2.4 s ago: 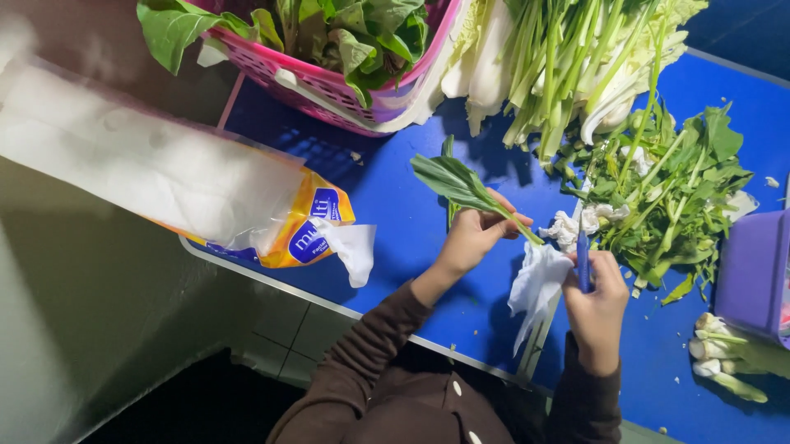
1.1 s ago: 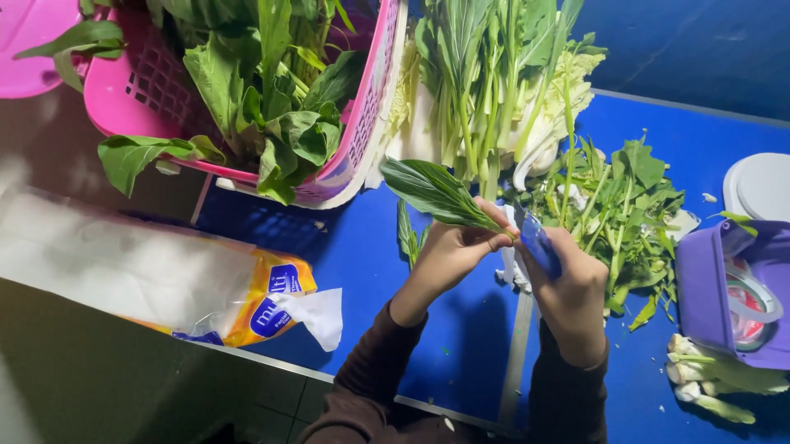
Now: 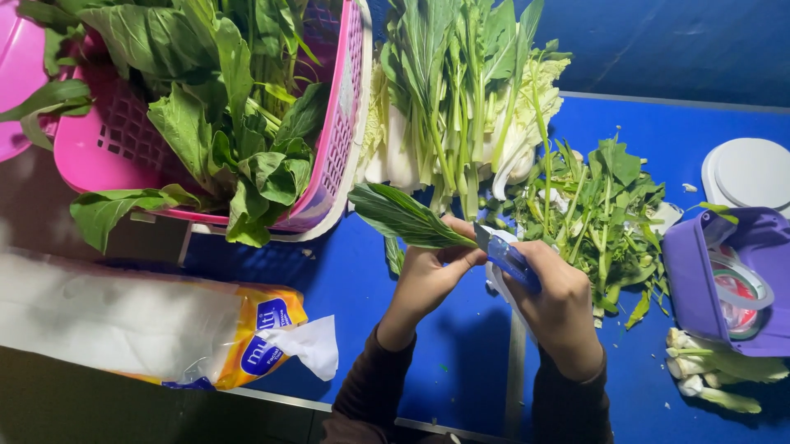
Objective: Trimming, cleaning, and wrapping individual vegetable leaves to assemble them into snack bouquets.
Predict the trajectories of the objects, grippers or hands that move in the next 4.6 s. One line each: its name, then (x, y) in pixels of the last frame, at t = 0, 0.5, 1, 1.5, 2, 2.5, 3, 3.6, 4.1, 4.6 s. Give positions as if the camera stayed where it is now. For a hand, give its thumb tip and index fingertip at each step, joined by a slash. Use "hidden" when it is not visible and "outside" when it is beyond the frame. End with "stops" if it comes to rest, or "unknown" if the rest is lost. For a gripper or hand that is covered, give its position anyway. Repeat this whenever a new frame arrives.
broad green leaf with pale stem: (413, 220) (411, 219) (410, 210) (435, 194) (445, 189) (447, 201) (420, 199) (425, 211) (425, 218) (434, 227)
blue utility knife: (507, 258) (503, 262) (512, 257) (533, 266) (514, 267) (519, 261) (512, 260) (540, 272) stops
white tissue sheet: (501, 265) (494, 239) (499, 262) (505, 290) (499, 284) (505, 290) (502, 256) (497, 303) (493, 301) (487, 300)
left hand: (486, 249)/(479, 234) (488, 251)/(482, 234) (487, 247)/(472, 222) (489, 248)/(476, 220) (490, 247)/(475, 251) (493, 251)/(493, 239) (476, 239)/(476, 222) (481, 240)/(483, 224) (485, 249)/(486, 235) (492, 256)/(503, 247)
right hand: (502, 264)/(505, 255) (496, 255)/(502, 256) (497, 266)/(512, 255) (510, 265)/(526, 267) (497, 271)/(503, 254) (498, 259)/(508, 259) (509, 270)/(513, 264) (520, 273)/(540, 293) (522, 277)/(540, 294) (517, 263)/(537, 275)

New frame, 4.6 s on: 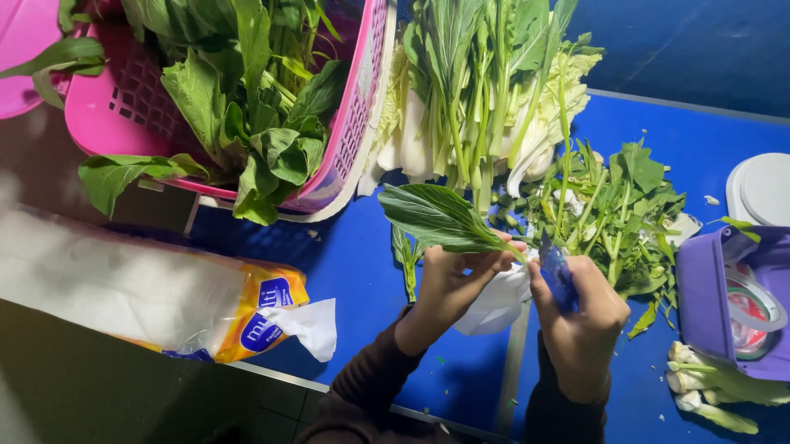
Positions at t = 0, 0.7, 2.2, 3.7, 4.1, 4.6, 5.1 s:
broad green leaf with pale stem: (449, 221) (423, 229) (447, 287) (453, 288) (442, 278) (440, 277) (433, 272)
blue utility knife: (555, 273) (541, 267) (579, 278) (586, 284) (603, 286) (545, 280) (567, 275)
white tissue sheet: (496, 300) (503, 271) (529, 261) (510, 306) (525, 288) (521, 279) (520, 277)
left hand: (507, 256)/(519, 247) (492, 251)/(499, 237) (510, 272)/(511, 259) (513, 279)/(512, 266) (505, 273)/(501, 258) (505, 273)/(507, 251) (498, 271)/(511, 248)
right hand: (532, 265)/(552, 279) (525, 271)/(540, 264) (543, 252)/(549, 260) (545, 265)/(549, 272) (565, 262)/(571, 264) (526, 260)/(542, 258) (538, 257)/(551, 261)

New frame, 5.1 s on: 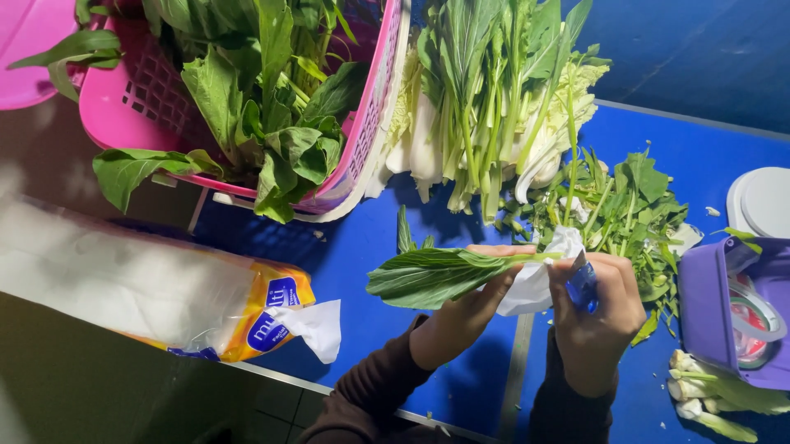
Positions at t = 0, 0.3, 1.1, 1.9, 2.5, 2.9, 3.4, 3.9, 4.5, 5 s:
broad green leaf with pale stem: (449, 274) (456, 267) (451, 249) (435, 252) (442, 259) (446, 264) (437, 256) (444, 250) (468, 140) (584, 42)
blue utility knife: (581, 280) (556, 286) (552, 272) (556, 278) (618, 298) (559, 284) (615, 296) (572, 274) (657, 337) (668, 357)
white tissue sheet: (535, 281) (530, 284) (520, 286) (521, 285) (528, 286) (521, 285) (528, 269) (517, 254) (512, 357) (512, 357)
left hand: (515, 274)/(528, 252) (521, 269)/(527, 256) (521, 263)/(525, 252) (498, 258)/(499, 242) (501, 262)/(507, 246) (519, 270)/(522, 255) (502, 264)/(499, 250) (512, 266)/(510, 248) (475, 192)/(471, 205) (546, 90)/(550, 41)
right hand: (553, 261)/(566, 266) (539, 269)/(550, 267) (552, 274)/(552, 258) (547, 272)/(555, 268) (577, 282)/(582, 287) (542, 273)/(554, 268) (576, 272)/(580, 280) (551, 270)/(570, 284) (625, 337)/(619, 303) (635, 357)/(625, 314)

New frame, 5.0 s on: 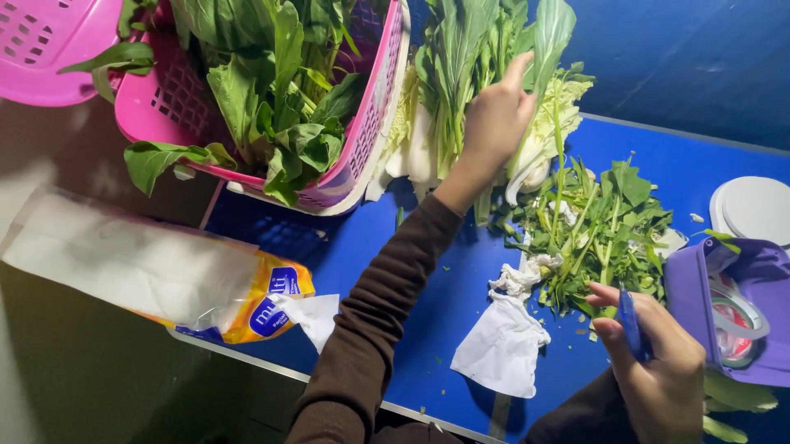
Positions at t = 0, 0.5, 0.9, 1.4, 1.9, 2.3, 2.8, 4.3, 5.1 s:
broad green leaf with pale stem: (548, 49) (555, 99) (552, 115) stops
blue utility knife: (630, 323) (635, 332) (696, 314) (676, 320) (663, 311) (670, 300) (576, 254) (585, 238) (534, 232)
small green leafy sprig: (400, 218) (400, 218) (400, 218) (400, 218) (446, 250) (489, 288) (566, 193) hidden hidden
left hand: (525, 97)/(527, 53) (520, 129)/(554, 92) (443, 221)/(429, 209) (423, 283)/(404, 243) (444, 277)/(435, 235) (477, 311)/(487, 283) (542, 248)/(537, 222) (407, 183)/(403, 154) (199, 197)/(180, 178)
right hand: (599, 323)/(593, 289) (603, 330)/(597, 295) (646, 313)/(694, 276) (631, 327)/(672, 288) (631, 331)/(652, 289) (636, 318)/(642, 293) (536, 271)/(544, 233) (563, 261)/(578, 219) (526, 263)/(539, 207)

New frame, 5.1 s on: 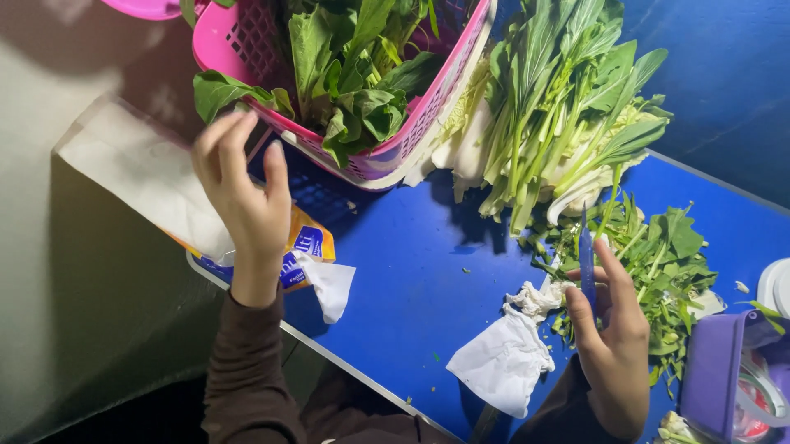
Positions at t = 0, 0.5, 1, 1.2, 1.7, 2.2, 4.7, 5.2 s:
blue utility knife: (586, 261) (586, 272) (581, 269) (583, 275) (580, 271) (575, 276) (571, 280) (582, 289)
left hand: (266, 139)/(254, 116) (304, 38)/outside (347, 19)/(350, 20) (284, 44)/(283, 57) (351, 55)/(391, 73) (411, 84)/(412, 85) unknown
right hand: (569, 291)/(599, 238) (570, 302)/(595, 250) (565, 303)/(593, 251) (569, 305)/(594, 252) (566, 304)/(589, 252) (561, 304)/(585, 250) (558, 309)/(580, 256) (564, 314)/(591, 267)

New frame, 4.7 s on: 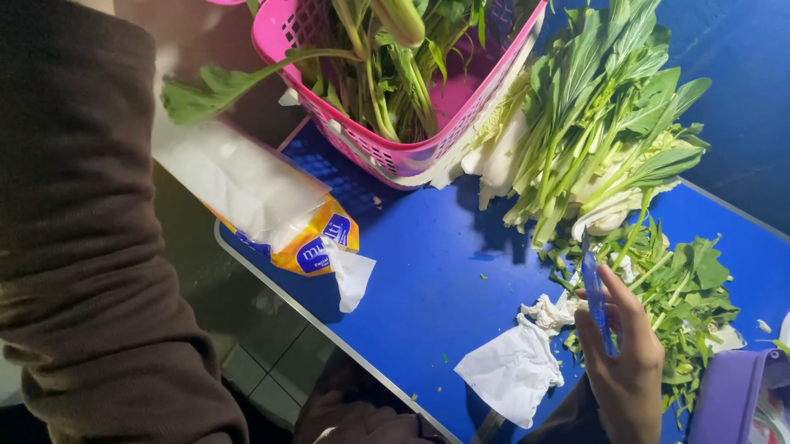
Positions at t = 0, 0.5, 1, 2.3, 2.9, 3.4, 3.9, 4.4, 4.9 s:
blue utility knife: (594, 291) (605, 300) (733, 388) (622, 324) (468, 298) (501, 337) (551, 398) outside outside
thick-stemmed mustard green stalk: hidden hidden (571, 265) (472, 222) (453, 237) (435, 238) (482, 208) (481, 213) (490, 193)
mustard green stalk with drooping leaf: hidden hidden (492, 308) (417, 236) (415, 235) (451, 258) (507, 293) (604, 355) (605, 335)
right hand: (577, 318)/(605, 268) (583, 323)/(617, 279) (765, 383)/outside (571, 324)/(587, 302) (453, 309)/(472, 300) unknown

